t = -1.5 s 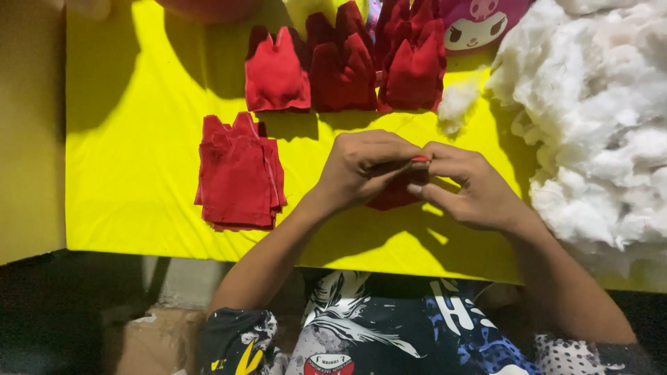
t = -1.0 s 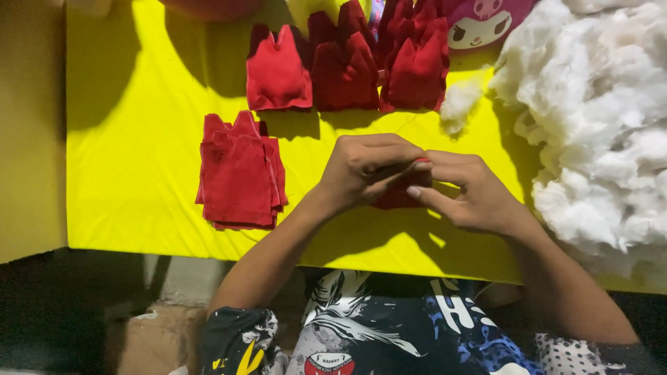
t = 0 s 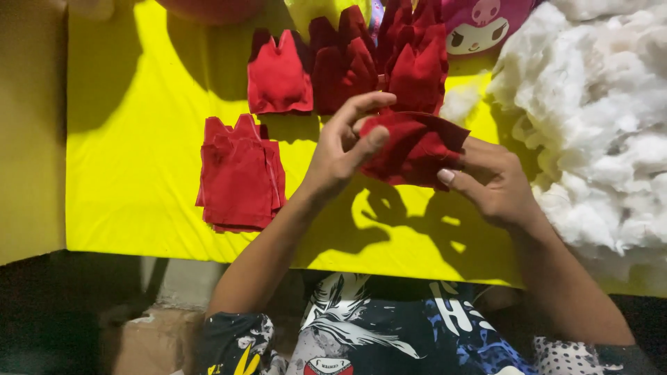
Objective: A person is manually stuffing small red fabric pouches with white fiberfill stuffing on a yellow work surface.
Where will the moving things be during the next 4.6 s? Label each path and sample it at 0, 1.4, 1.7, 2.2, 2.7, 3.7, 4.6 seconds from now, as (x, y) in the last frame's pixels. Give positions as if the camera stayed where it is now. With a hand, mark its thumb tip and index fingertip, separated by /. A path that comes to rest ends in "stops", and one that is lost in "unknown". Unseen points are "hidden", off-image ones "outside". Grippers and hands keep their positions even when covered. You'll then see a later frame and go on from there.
red fabric pouch: (412, 149) (403, 145) (401, 145) (399, 151) (415, 146) (418, 173) (424, 187)
left hand: (387, 133)/(388, 94) (396, 132)/(396, 140) (394, 128)/(371, 169) (414, 142)/(387, 169) (394, 127)/(395, 121) (414, 155)/(420, 149) (426, 180)/(440, 175)
right hand: (441, 174)/(430, 164) (429, 164)/(418, 156) (436, 156)/(425, 142) (433, 169)/(423, 154) (457, 152)/(447, 148) (471, 206)/(464, 195) (444, 241)/(451, 247)

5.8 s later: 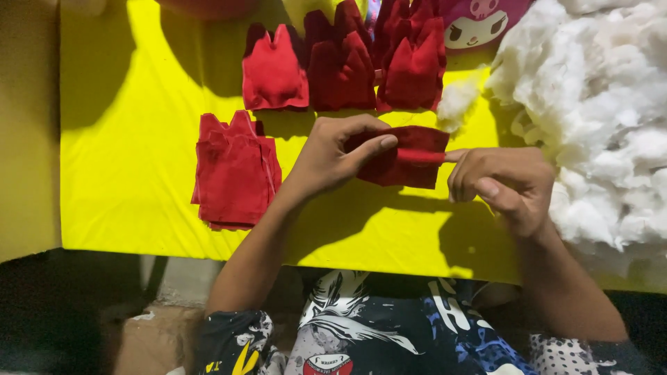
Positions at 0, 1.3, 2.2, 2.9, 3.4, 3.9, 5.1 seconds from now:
red fabric pouch: (404, 157) (399, 177) (399, 177) (399, 177) (401, 179) (396, 159) (401, 173)
white fiberfill tuft: (456, 102) (421, 152) (427, 146) (452, 133) (456, 125) (460, 116) (460, 116)
small pinch of white fiberfill: hidden hidden hidden (485, 125) (421, 154) (447, 139) (426, 167)
left hand: (393, 142)/(395, 137) (413, 157)/(419, 139) (404, 140)/(409, 138) (428, 162)/(443, 131) (405, 181)/(415, 141) (393, 152)/(396, 130) (402, 167)/(411, 157)
right hand: (480, 182)/(464, 201) (429, 156)/(424, 153) (456, 139)/(457, 132) (490, 131)/(510, 127) (427, 155)/(433, 147) (452, 138)/(455, 137) (429, 161)/(421, 157)

